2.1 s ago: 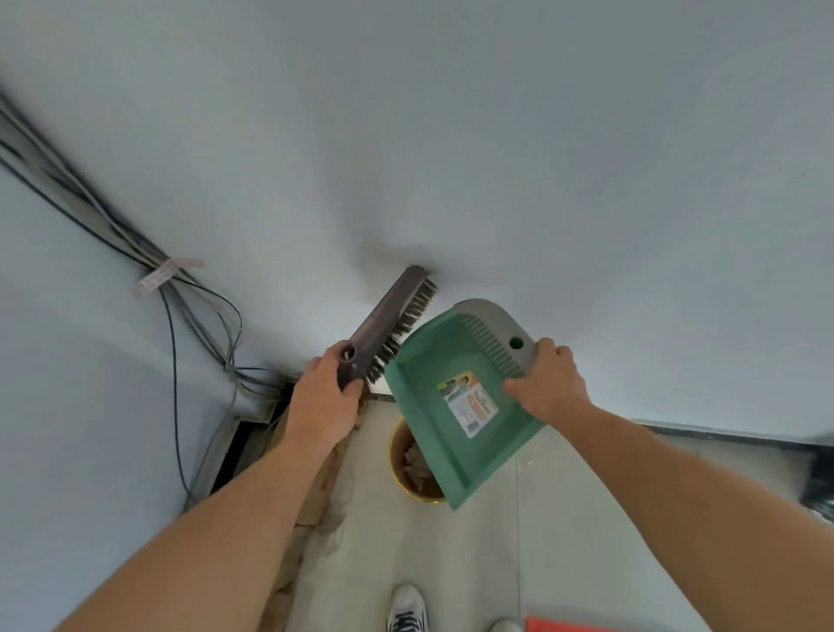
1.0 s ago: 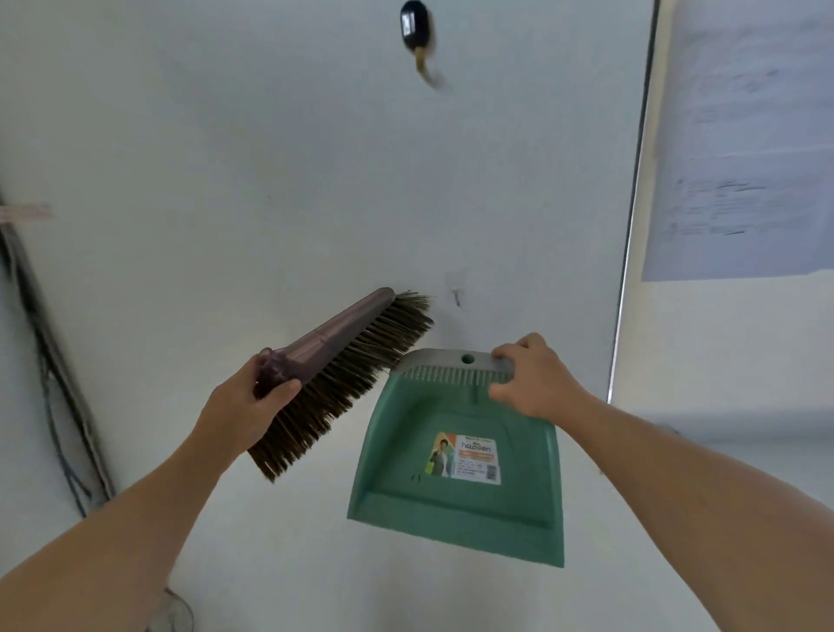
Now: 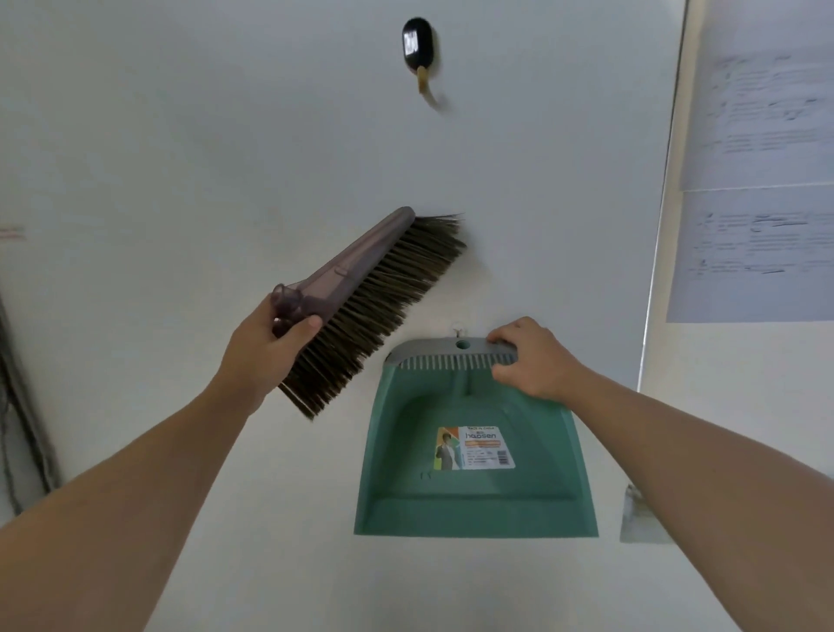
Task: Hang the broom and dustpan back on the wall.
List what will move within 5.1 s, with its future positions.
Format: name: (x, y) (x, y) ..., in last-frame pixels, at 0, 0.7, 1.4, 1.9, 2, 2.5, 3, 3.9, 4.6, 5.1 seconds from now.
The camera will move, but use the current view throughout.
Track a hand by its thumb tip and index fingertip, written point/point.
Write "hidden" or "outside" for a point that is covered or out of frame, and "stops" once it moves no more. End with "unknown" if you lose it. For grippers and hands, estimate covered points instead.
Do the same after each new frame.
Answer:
brown broom head: (367, 298) (448, 289) (473, 296) (460, 293) (459, 292) (460, 293) (459, 291) (461, 308) (461, 308) hidden
left hand: (318, 316)/(309, 298) (406, 285)/(402, 254) (447, 271)/(438, 253) (438, 272)/(419, 243) (439, 273)/(418, 243) (445, 273)/(418, 236) (427, 266)/(399, 216) (314, 567)/(273, 421) outside unknown
right hand: (490, 371)/(485, 340) (488, 383)/(492, 327) (598, 253)/(586, 235) (520, 284)/(517, 258) (519, 281)/(520, 255) (516, 282)/(523, 251) (501, 277)/(513, 233) (473, 577)/(514, 415) unknown

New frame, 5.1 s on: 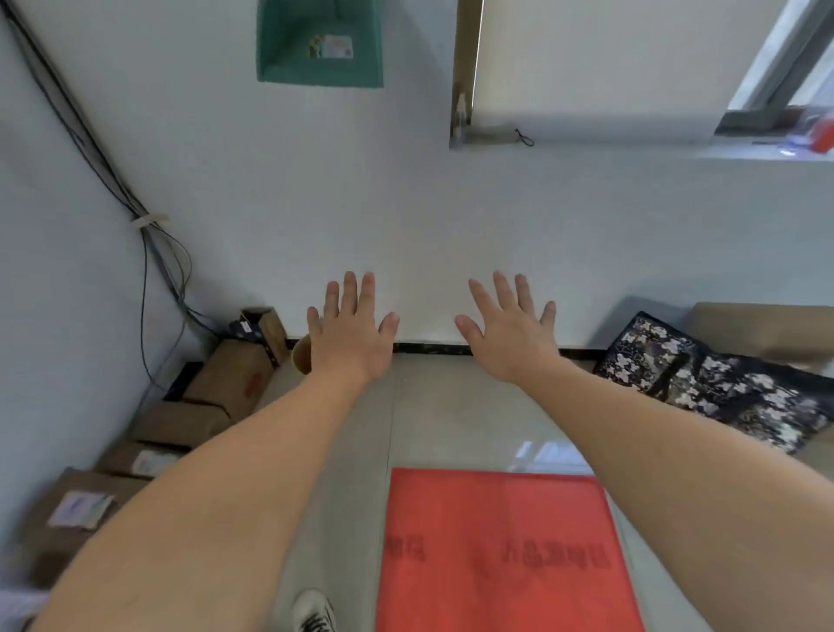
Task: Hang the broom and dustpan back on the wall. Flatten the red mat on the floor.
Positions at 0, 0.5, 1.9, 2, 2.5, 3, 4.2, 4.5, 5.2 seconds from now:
red floor mat: (506, 554) (506, 554) (499, 580) (498, 578) (500, 574) stops
left hand: (389, 307)/(364, 269) (426, 501)/(407, 466) (435, 609)/(419, 577) (433, 607)/(418, 575) (430, 606)/(414, 575) (428, 608)/(412, 576) (419, 574)/(404, 543) (410, 542)/(394, 513) (401, 502)/(391, 479)
right hand: (462, 311)/(475, 276) (497, 508)/(508, 478) (474, 608)/(489, 578) (472, 606)/(487, 576) (470, 604)/(485, 574) (468, 604)/(483, 574) (444, 558)/(453, 533) (435, 531)/(443, 501) (409, 502)/(411, 476)

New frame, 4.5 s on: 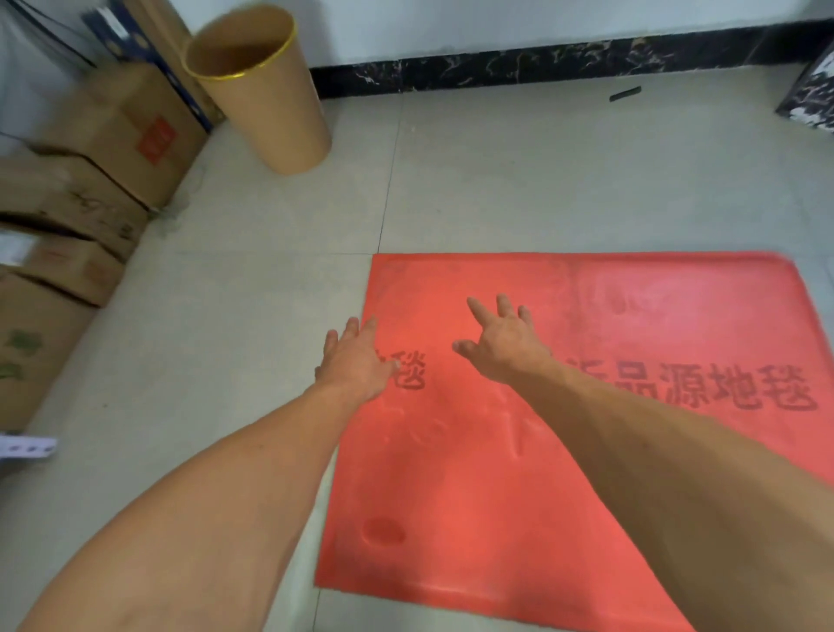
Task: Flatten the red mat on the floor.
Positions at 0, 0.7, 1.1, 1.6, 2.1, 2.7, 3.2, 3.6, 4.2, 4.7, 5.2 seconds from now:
red floor mat: (580, 417) (580, 417) (558, 413) (555, 399) (545, 396) (548, 410) (543, 442) (543, 447) (538, 434) (548, 443) (567, 436)
left hand: (398, 361)/(369, 313) (395, 310)/(381, 275) (394, 301)/(384, 263) (394, 305)/(386, 263) (387, 306)/(387, 265) (362, 452)/(348, 395) (355, 564)/(341, 497) (364, 555)/(350, 500) (358, 546)/(350, 498) (348, 589)/(344, 524) (366, 595)/(346, 537)
right hand: (450, 343)/(470, 294) (409, 306)/(415, 265) (398, 303)/(405, 261) (399, 303)/(406, 263) (397, 305)/(403, 265) (380, 456)/(371, 407) (377, 585)/(365, 522) (380, 559)/(369, 515) (379, 565)/(368, 512) (389, 574)/(371, 500) (398, 560)/(378, 503)

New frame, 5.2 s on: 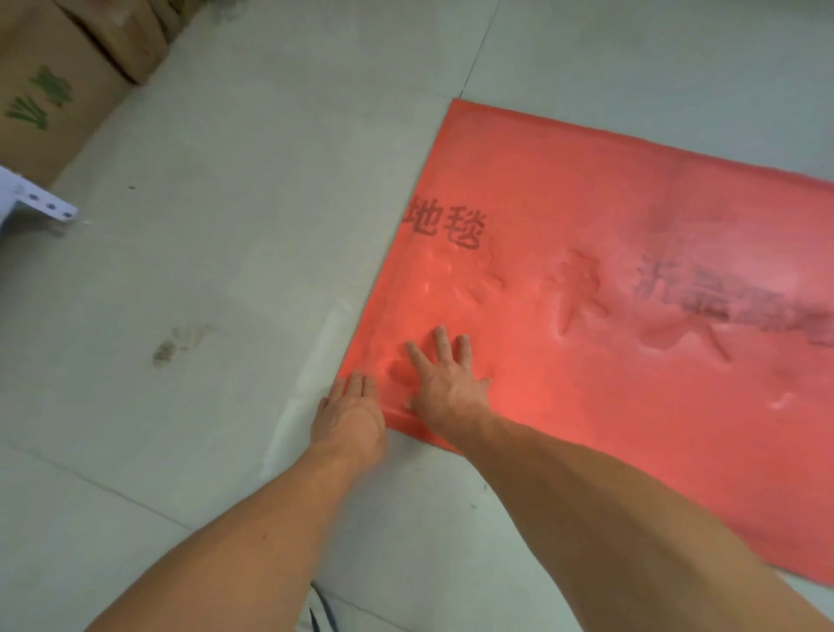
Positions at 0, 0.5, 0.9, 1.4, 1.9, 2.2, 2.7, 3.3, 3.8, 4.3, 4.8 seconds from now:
red floor mat: (623, 319) (613, 322) (594, 320) (581, 318) (587, 317) (596, 316) (596, 316) (600, 316) (602, 316) (605, 312) (595, 305)
left hand: (377, 415)/(365, 364) (530, 458)/(545, 399) (524, 459)/(548, 408) (510, 454)/(545, 406) (560, 453)/(569, 416) (659, 410)/(642, 375) (742, 367)/(735, 301) (729, 333)/(734, 271) (734, 339)/(739, 274) (732, 342)/(749, 255) (725, 341)/(744, 256)
right hand: (416, 394)/(406, 339) (594, 476)/(585, 431) (623, 495)/(617, 452) (789, 559)/(772, 518) outside outside outside (818, 334)/outside (820, 335)/(831, 319) (817, 254)/(832, 225) (761, 207)/(767, 183)

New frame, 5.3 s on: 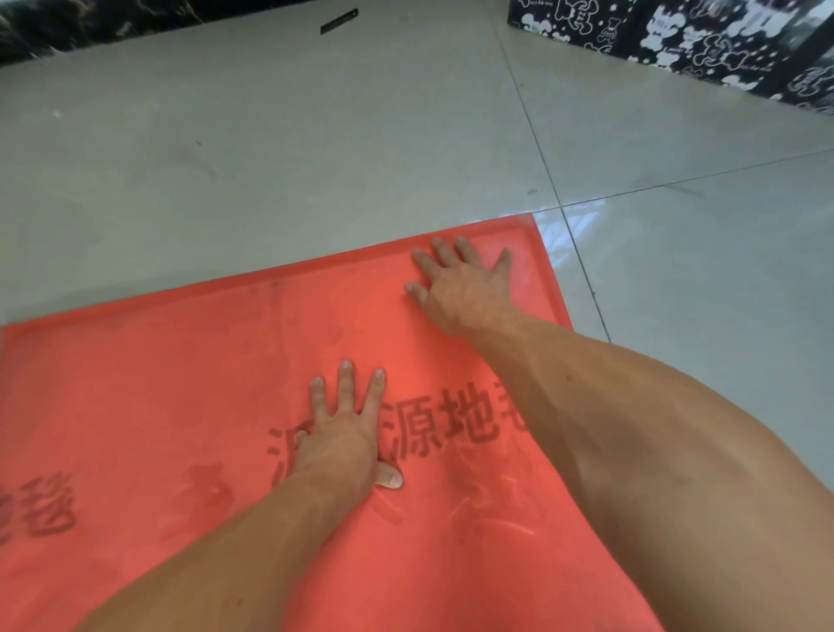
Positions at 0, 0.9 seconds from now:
right hand: (411, 278)/(418, 243) (486, 281)/(518, 242)

